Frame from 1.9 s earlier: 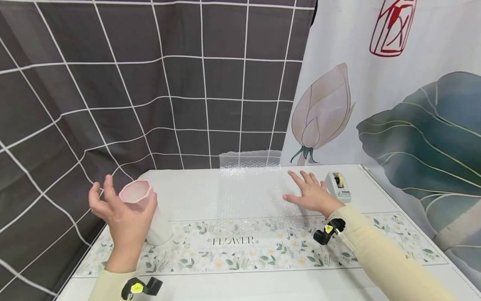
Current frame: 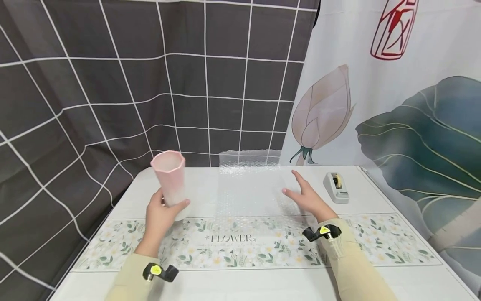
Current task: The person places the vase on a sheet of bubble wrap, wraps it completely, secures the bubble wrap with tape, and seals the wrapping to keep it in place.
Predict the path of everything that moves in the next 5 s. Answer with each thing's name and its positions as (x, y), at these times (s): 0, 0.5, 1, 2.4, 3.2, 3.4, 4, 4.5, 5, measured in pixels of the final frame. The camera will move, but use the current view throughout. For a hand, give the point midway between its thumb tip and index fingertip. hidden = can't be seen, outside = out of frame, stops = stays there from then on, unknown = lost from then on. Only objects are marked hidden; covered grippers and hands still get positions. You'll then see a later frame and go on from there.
pink and white vase: (172, 183) (224, 173) (255, 185) (259, 205) stops
left hand: (181, 194) (219, 183) (242, 191) (247, 206) (248, 206) (248, 205) (252, 205) (257, 206) (259, 207)
right hand: (292, 180) (294, 172) (291, 172) (279, 204) (278, 206) (276, 205) (264, 204) (265, 203) (306, 206)

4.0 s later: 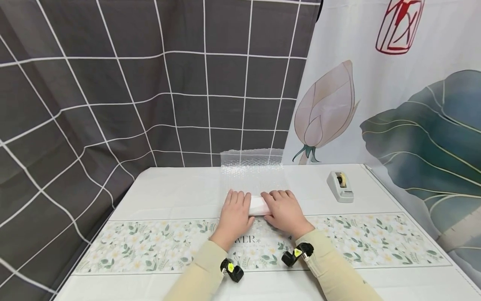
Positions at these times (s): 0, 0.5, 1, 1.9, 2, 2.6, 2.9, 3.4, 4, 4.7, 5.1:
right hand: (267, 204) (268, 203) (310, 206) (303, 221) (304, 221) (305, 218) (305, 217) (306, 215) (307, 211) (301, 203) (271, 206)

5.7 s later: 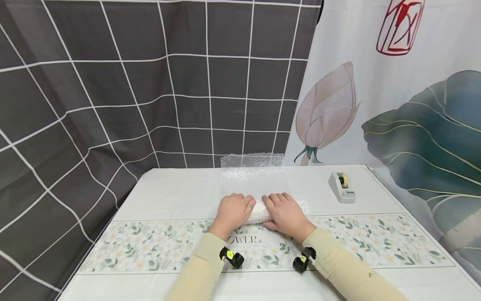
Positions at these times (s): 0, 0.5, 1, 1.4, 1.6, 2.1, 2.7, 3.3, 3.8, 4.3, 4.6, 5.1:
pink and white vase: (261, 211) (259, 214) (261, 211) (262, 210) (262, 209) (261, 211) (258, 216) stops
clear bubble wrap sheet: (256, 192) (255, 194) (259, 194) (262, 194) (262, 195) (260, 196) (255, 200) (254, 202) (254, 202) (255, 204) stops
left hand: (256, 201) (257, 201) (257, 205) (263, 215) (263, 215) (262, 214) (260, 219) (257, 221) (245, 206) (244, 203) (245, 204) (262, 221)
right hand: (265, 212) (266, 215) (268, 218) (265, 216) (265, 214) (262, 207) (273, 216) (274, 218) stops

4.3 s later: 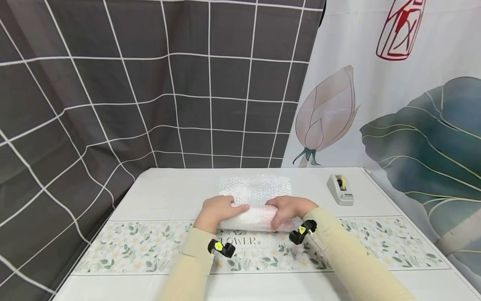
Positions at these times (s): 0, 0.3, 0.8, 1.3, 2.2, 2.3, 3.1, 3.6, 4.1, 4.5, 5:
clear bubble wrap sheet: (254, 205) (254, 207) (255, 208) (256, 209) (254, 212) (255, 213) (257, 215) (258, 217) stops
left hand: (243, 204) (244, 205) (261, 222) (258, 221) (259, 222) (260, 222) (258, 222) (256, 225) (256, 230) (262, 218) (261, 217)

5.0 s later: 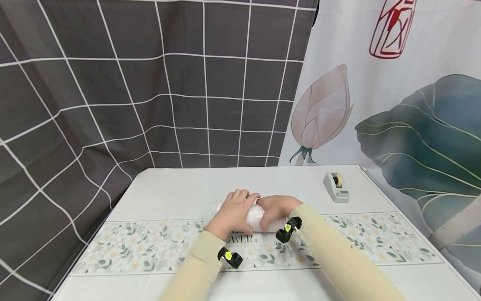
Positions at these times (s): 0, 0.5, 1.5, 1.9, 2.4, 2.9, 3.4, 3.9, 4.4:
right hand: (264, 224) (264, 219) (266, 216) (266, 216) (266, 220) (264, 217) (262, 212) (264, 213) (264, 216)

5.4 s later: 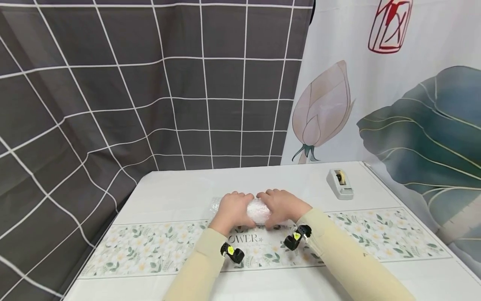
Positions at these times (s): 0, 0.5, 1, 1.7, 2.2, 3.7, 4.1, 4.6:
left hand: (257, 214) (256, 213) (257, 209) (254, 205) stops
right hand: (265, 212) (268, 208) (268, 208) (268, 201) (353, 185) (357, 196) (357, 198) (357, 201)

